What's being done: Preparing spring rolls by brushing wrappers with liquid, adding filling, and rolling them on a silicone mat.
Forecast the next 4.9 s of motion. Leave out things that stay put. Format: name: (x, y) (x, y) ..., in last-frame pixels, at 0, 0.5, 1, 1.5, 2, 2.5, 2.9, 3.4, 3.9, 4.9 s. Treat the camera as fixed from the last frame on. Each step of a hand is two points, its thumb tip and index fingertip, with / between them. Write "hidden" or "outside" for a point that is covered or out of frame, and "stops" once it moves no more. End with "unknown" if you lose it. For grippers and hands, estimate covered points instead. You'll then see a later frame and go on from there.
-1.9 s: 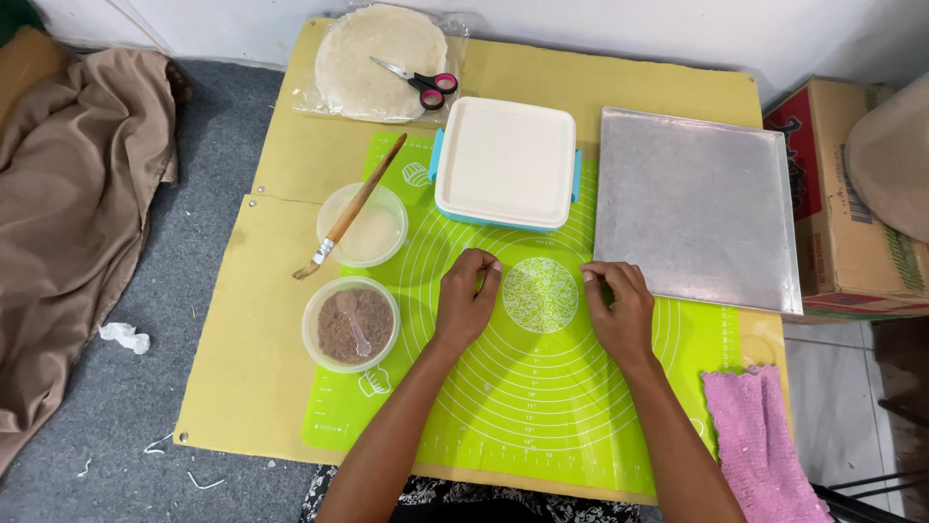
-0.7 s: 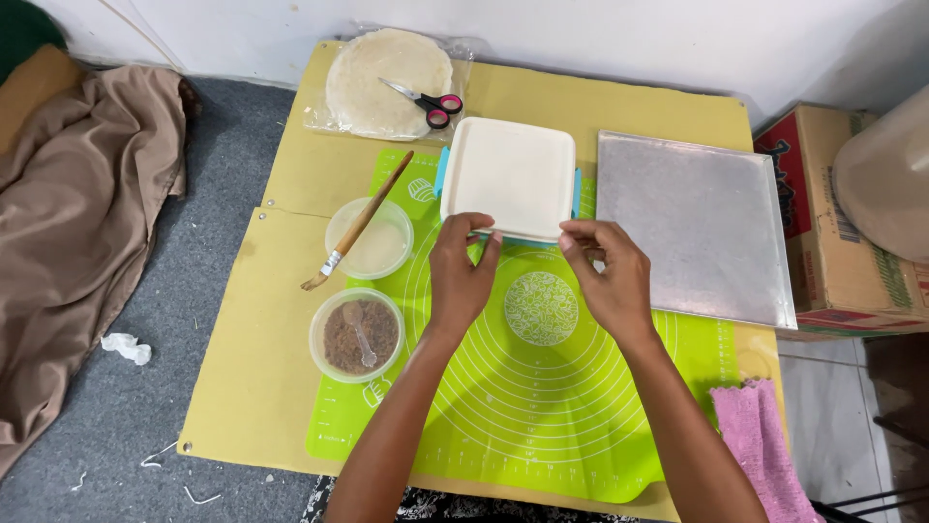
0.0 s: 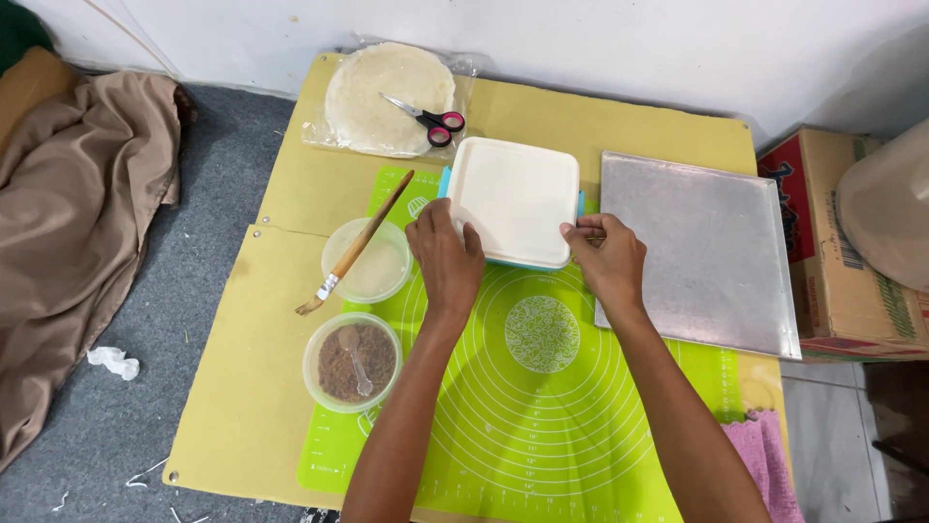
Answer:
white square container lid: (514, 200) (514, 198) (516, 185) (539, 167) (521, 142) (522, 137) (522, 129) stops
stack of cut wrappers: hidden hidden hidden (518, 217) (518, 217) (518, 217) (518, 217) (489, 207) (484, 203) (519, 217)
left hand: (463, 230)/(449, 203) (468, 225)/(445, 197) (456, 206)/(441, 184) (480, 200)/(467, 177) (484, 182)/(466, 145) (485, 179)/(468, 147) (481, 180)/(461, 145) (471, 228)/(467, 211) (475, 235)/(461, 204) (510, 198)/(509, 189)
right hand: (566, 231)/(579, 227) (559, 217)/(580, 218) (575, 192)/(579, 188) (590, 190)/(604, 178) (579, 148)/(583, 153) (581, 150)/(582, 154) (581, 157)/(603, 145) (489, 215)/(498, 188) (491, 217)/(495, 202) (524, 229)/(533, 208)

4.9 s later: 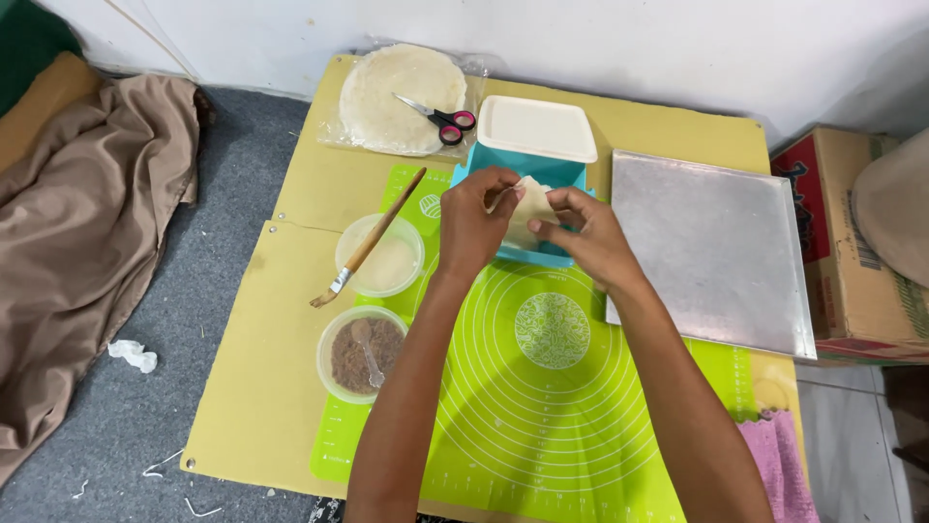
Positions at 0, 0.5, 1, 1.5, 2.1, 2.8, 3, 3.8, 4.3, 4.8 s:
stack of cut wrappers: (528, 212) (511, 203) (517, 206) (520, 214) (529, 205) (521, 206) stops
single triangular wrapper: hidden hidden hidden hidden hidden hidden (503, 191) (543, 229) (590, 371) (575, 378)
left hand: (519, 193)/(519, 184) (476, 182)/(465, 167) (493, 197)/(480, 189) (513, 171)/(508, 155) (523, 209)/(526, 202) (531, 203)/(511, 200) (490, 197)/(484, 201) (531, 248)/(520, 242) (565, 371)/(568, 349) (556, 403)/(532, 390)
right hand: (533, 224)/(543, 204) (523, 203)/(530, 200) (524, 204)/(531, 203) (535, 185)/(556, 180) (541, 193)/(546, 182) (521, 202)/(520, 183) (519, 202)/(524, 180) (564, 241)/(566, 233) (596, 371)/(586, 352) (582, 364)/(560, 340)

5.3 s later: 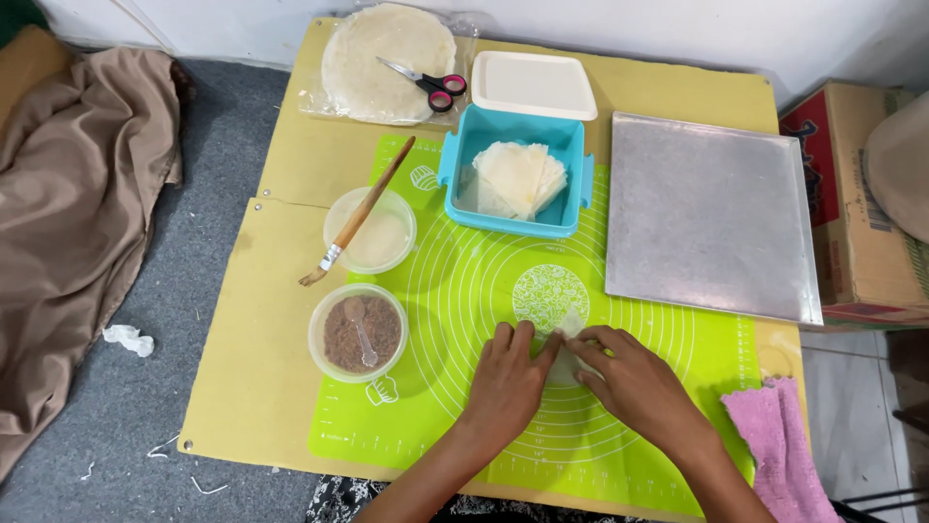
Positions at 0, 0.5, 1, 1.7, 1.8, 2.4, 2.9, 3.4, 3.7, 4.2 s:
single triangular wrapper: (566, 349) (566, 350) (572, 357) (573, 352) (570, 350) (550, 319) (554, 309) stops
left hand: (532, 364)/(555, 330) (546, 382)/(555, 330) (544, 386)/(557, 323) (546, 393)/(549, 344) (547, 388)/(544, 340) (547, 363)/(540, 317) (547, 357)/(534, 308) (545, 363)/(540, 308) (494, 331)/(504, 322) (371, 382)/(270, 345)
right hand: (581, 375)/(567, 342) (576, 378)/(576, 341) (590, 402)/(584, 345) (585, 391)/(583, 354) (587, 375)/(587, 336) (562, 334)/(560, 300) (574, 340)/(576, 300) (571, 351)/(575, 315) (543, 323)/(540, 316) (344, 359)/(342, 321)

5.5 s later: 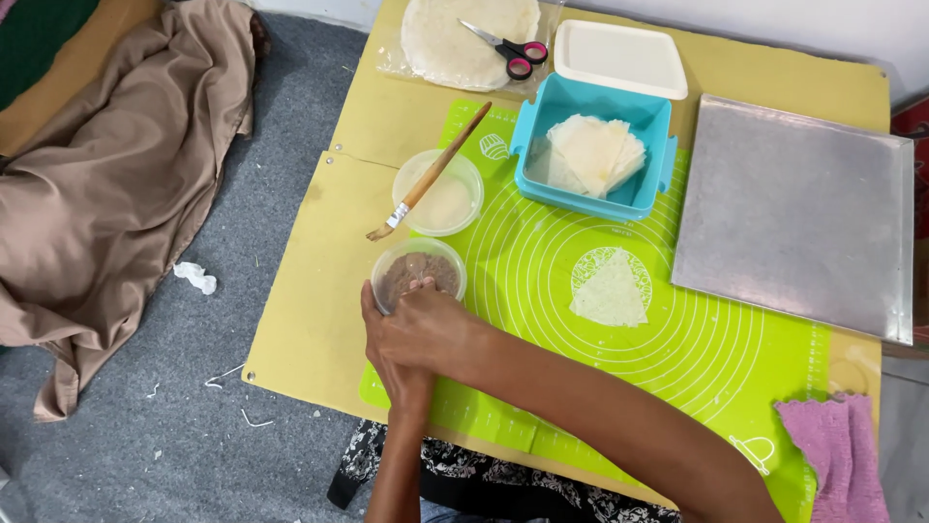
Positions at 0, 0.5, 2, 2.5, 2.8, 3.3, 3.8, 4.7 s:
clear round tub lid: (418, 275) (417, 281) (415, 283) (419, 280) (418, 279) (419, 280) (422, 281) (439, 203)
left hand: (437, 314)/(354, 284) (431, 313)/(342, 286) (454, 316)/(428, 290) (432, 317)/(378, 283) (432, 317)/(381, 288) (439, 319)/(366, 281) (389, 329)/(362, 282) (381, 325)/(358, 284)
right hand: (385, 320)/(386, 299) (396, 326)/(367, 297) (388, 337)/(372, 307) (400, 321)/(391, 289) (396, 312)/(409, 324) (400, 318)/(372, 295) (411, 326)/(387, 298) (451, 268)/(426, 220)

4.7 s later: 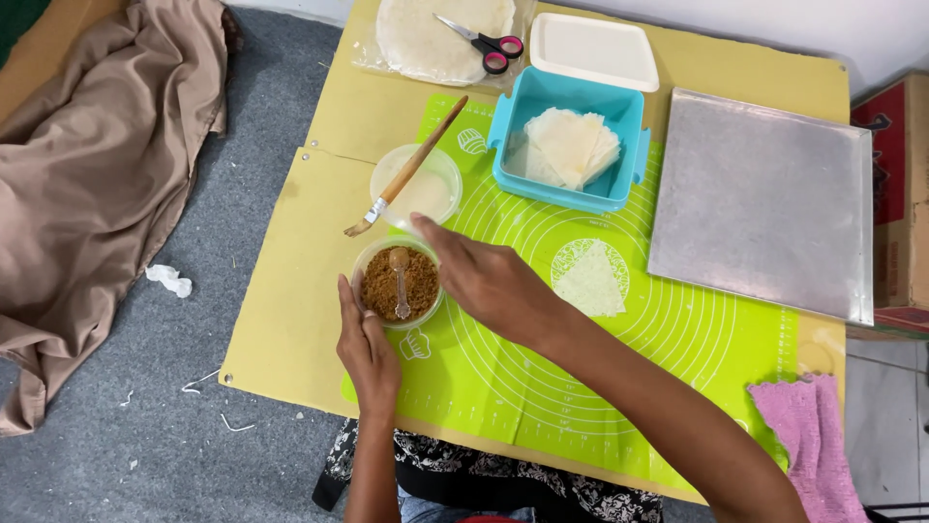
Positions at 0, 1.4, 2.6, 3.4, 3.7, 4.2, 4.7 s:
clear round tub lid: (417, 189) (442, 271) hidden hidden hidden hidden hidden
small clear plastic spoon: (401, 285) (401, 285) (401, 285) hidden hidden (420, 263) (418, 272)
left hand: (363, 317)/(338, 276) (424, 304)/(327, 254) (416, 297)/(326, 262) (343, 292)/(336, 269) (348, 292)/(335, 268) (435, 307)/(338, 254) (436, 307)/(343, 253)
right hand: (430, 254)/(404, 207) (451, 318)/(438, 301) (441, 268)/(432, 256) (396, 287)/(390, 297) (393, 285)/(387, 286) (442, 244)/(437, 235) (435, 258)/(430, 250)

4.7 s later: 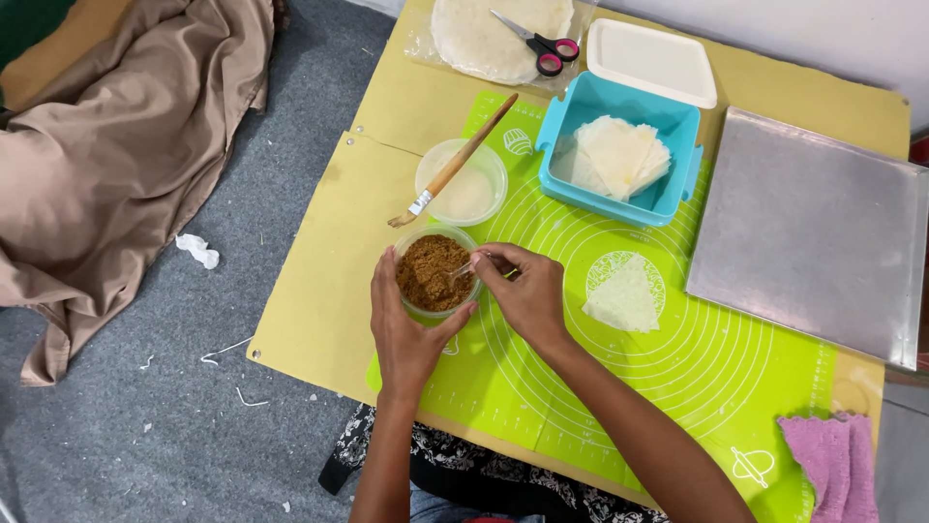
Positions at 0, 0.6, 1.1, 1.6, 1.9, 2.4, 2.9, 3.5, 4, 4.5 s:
small clear plastic spoon: (460, 270) (465, 274) (475, 271) (483, 269) (481, 267) (628, 276) (665, 303) stops
left hand: (474, 307)/(386, 243) (474, 306)/(388, 245) (476, 304)/(390, 243) (481, 311)/(388, 246) (477, 315)/(397, 252) (559, 286)/(563, 266) (622, 296)/(630, 290) (613, 298)/(622, 288) stops
right hand: (477, 257)/(473, 249) (483, 261)/(480, 254) (498, 257)/(492, 252) (511, 258)/(505, 251) (500, 259)/(497, 252) (664, 270)/(662, 266) (698, 304)/(697, 298) stops

